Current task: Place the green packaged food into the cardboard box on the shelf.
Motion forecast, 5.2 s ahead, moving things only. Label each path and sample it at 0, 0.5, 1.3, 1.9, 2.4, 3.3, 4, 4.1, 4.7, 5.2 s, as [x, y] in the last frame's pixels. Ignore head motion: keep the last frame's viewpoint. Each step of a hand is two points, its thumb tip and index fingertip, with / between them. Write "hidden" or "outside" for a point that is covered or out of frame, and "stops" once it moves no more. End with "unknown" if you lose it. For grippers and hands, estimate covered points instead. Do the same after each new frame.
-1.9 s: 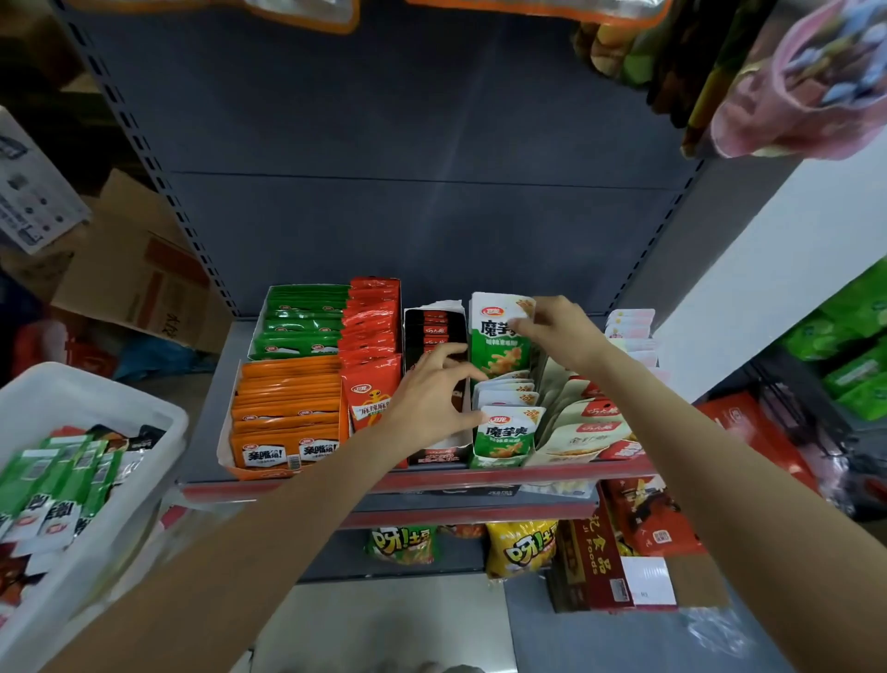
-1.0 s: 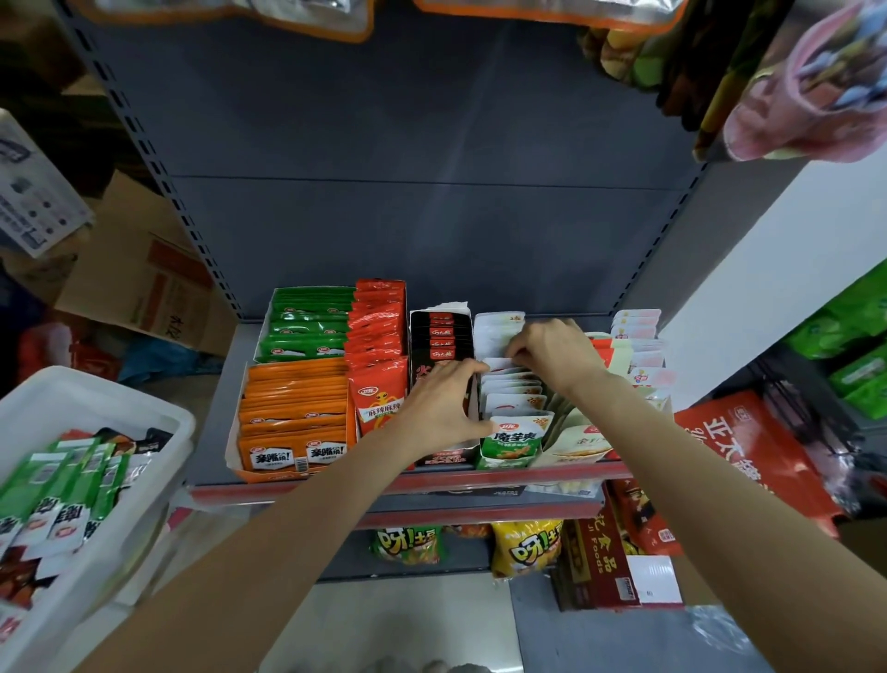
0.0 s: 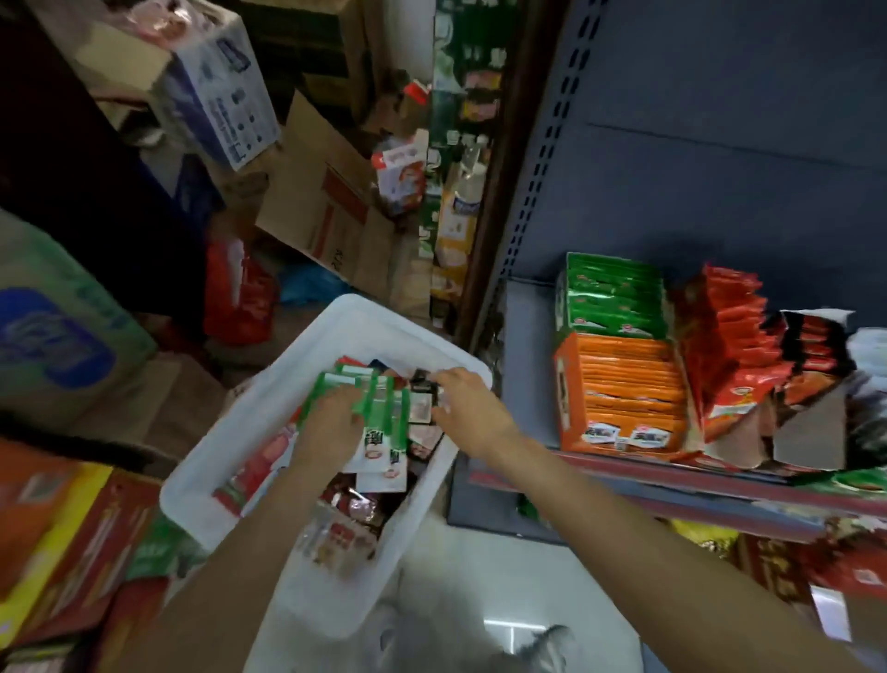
green and white snack packets: [349, 402] [330, 415] [371, 375] [660, 373] outside outside outside outside [867, 379] hidden
left hand: [351, 416]/[358, 393] [310, 458]/[324, 407] [347, 331]/[349, 339] [681, 314]/[677, 307] outside outside outside outside outside [802, 367]/[812, 355]
right hand: [438, 404]/[430, 372] [339, 448]/[359, 382] [403, 342]/[396, 345] [694, 349]/[721, 326] outside outside outside outside outside [861, 352]/[825, 338]

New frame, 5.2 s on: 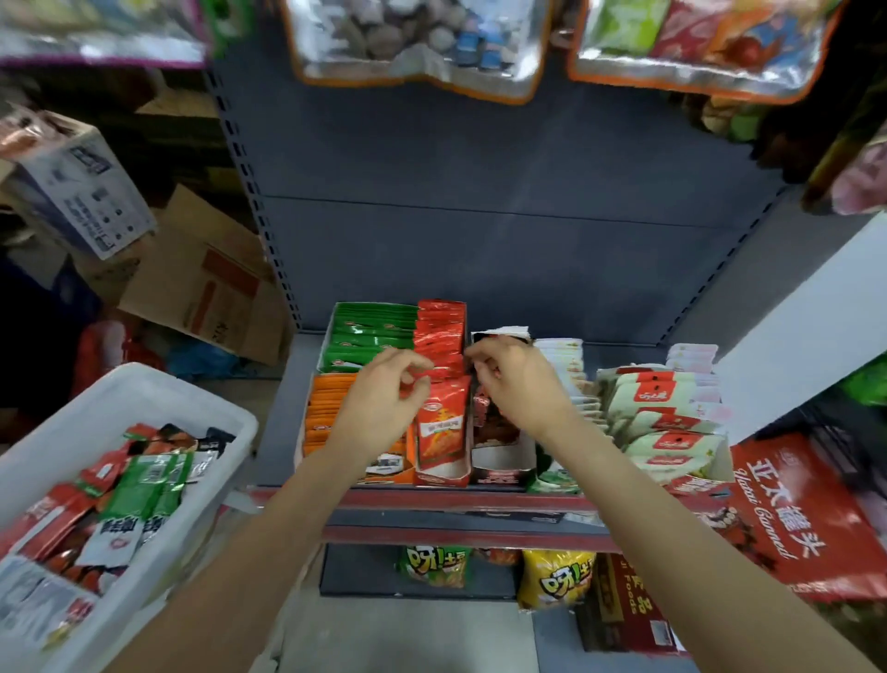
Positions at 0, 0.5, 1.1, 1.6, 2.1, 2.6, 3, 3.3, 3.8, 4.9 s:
green and white snack packets: [134, 506] [134, 506] [116, 501] [105, 499] [88, 499] [81, 484] [158, 394] [294, 373] [538, 345] [596, 327]
left hand: [425, 378]/[436, 366] [90, 474]/[98, 470] [78, 541]/[107, 490] outside/[5, 487] [1, 481]/outside [0, 512]/outside [114, 447]/[141, 409] [267, 393]/[282, 367] [529, 341]/[526, 321] [570, 456]/[565, 372]
right hand: [478, 358]/[464, 350] [153, 446]/[156, 418] [126, 567]/[146, 473] [147, 562]/[147, 480] [118, 535]/[137, 499] [114, 498]/[134, 494] [167, 391]/[176, 386] [305, 370]/[296, 378] [558, 340]/[557, 317] [603, 330]/[610, 304]

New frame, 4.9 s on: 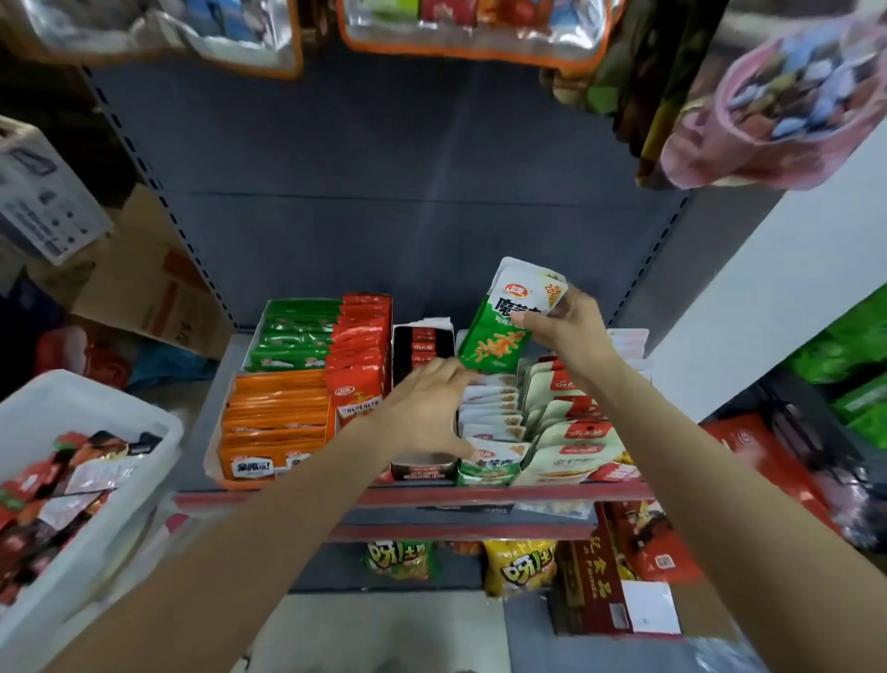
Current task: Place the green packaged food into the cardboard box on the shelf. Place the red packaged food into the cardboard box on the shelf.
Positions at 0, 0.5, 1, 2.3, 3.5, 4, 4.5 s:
green and white snack packets: [509, 316] [487, 342] [484, 360] hidden hidden hidden hidden
red snack packets: [28, 483] [28, 483] [28, 483] [28, 483] outside outside [122, 361]
left hand: [483, 450]/[483, 364] [478, 443]/[482, 369] [476, 445]/[481, 366] outside outside outside [56, 313]/[36, 299]
right hand: [512, 320]/[520, 293] [502, 321]/[497, 310] [501, 338]/[486, 337] [48, 487]/[57, 457] outside outside [106, 369]/[145, 334]

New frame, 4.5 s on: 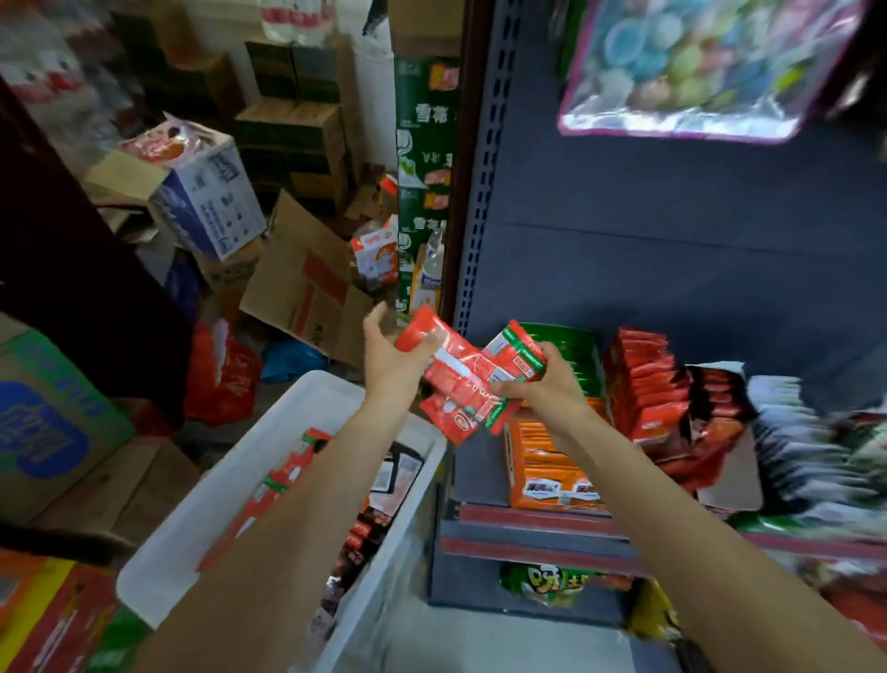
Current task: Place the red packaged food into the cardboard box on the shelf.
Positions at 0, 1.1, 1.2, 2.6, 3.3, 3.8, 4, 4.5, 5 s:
red snack packets: [468, 377] [543, 372] [554, 394] [686, 425] [668, 440] hidden hidden hidden hidden
red snack packets: [270, 493] [270, 493] [270, 493] [270, 493] [270, 493] [270, 493] [270, 493] [270, 493] [288, 469]
left hand: [441, 331]/[405, 314] [519, 349]/[543, 368] [525, 357]/[536, 363] [656, 437]/[660, 412] [683, 450]/[670, 397] [439, 451]/[437, 455] [320, 487]/[317, 492] [271, 531]/[264, 489] [281, 488]/[282, 459]
right hand: [487, 386]/[511, 357] [566, 392]/[555, 357] [565, 390]/[566, 371] [710, 444]/[713, 425] [692, 434]/[690, 407] [467, 445]/[453, 424] [365, 482]/[359, 451] [334, 508]/[341, 464] [351, 507]/[347, 466]

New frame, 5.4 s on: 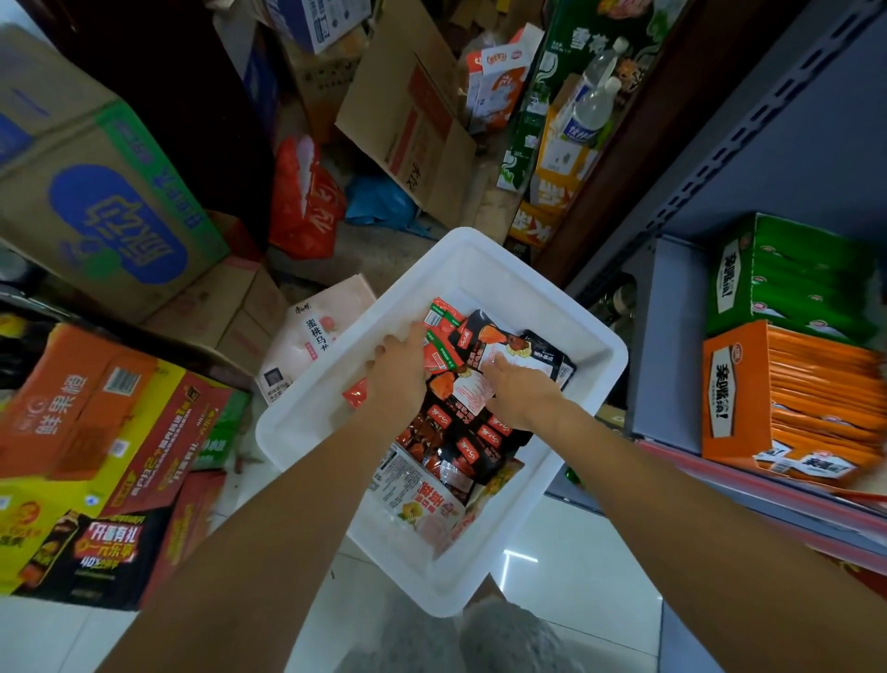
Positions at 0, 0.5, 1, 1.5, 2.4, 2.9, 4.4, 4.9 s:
red snack packets: [430, 347] [412, 345] [413, 368] [571, 320] outside outside outside outside
left hand: [422, 369]/[421, 326] [410, 355]/[396, 312] [420, 339]/[400, 329] [571, 266]/[571, 311] outside outside outside outside
right hand: [498, 393]/[484, 355] [462, 365]/[466, 340] [442, 397]/[436, 329] [616, 334]/[600, 302] outside outside outside outside

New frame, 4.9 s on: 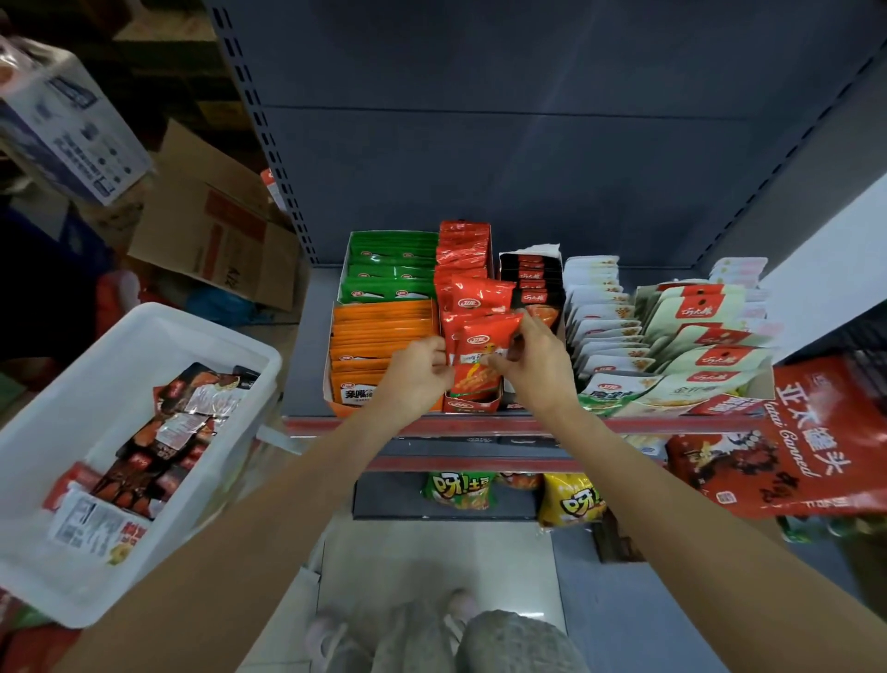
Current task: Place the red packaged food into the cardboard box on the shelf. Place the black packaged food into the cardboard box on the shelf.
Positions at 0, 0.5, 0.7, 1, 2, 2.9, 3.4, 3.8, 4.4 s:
black snack packets: [191, 409] [191, 409] [191, 409] [191, 409] [191, 409] [152, 376] [88, 371] [239, 313] [532, 282]
left hand: [456, 369]/[457, 349] [468, 356]/[451, 291] [468, 360]/[459, 285] [462, 359]/[457, 303] [92, 456]/[111, 428] [68, 389]/[88, 385] [60, 337]/[75, 324] [209, 332]/[199, 340] [515, 297]/[499, 293]
right hand: [482, 353]/[501, 323] [473, 363]/[494, 301] [473, 354]/[477, 301] [467, 362]/[473, 317] [152, 435]/[178, 391] [169, 384]/[157, 377] [100, 369]/[85, 360] [241, 312]/[235, 314] [554, 241]/[557, 232]

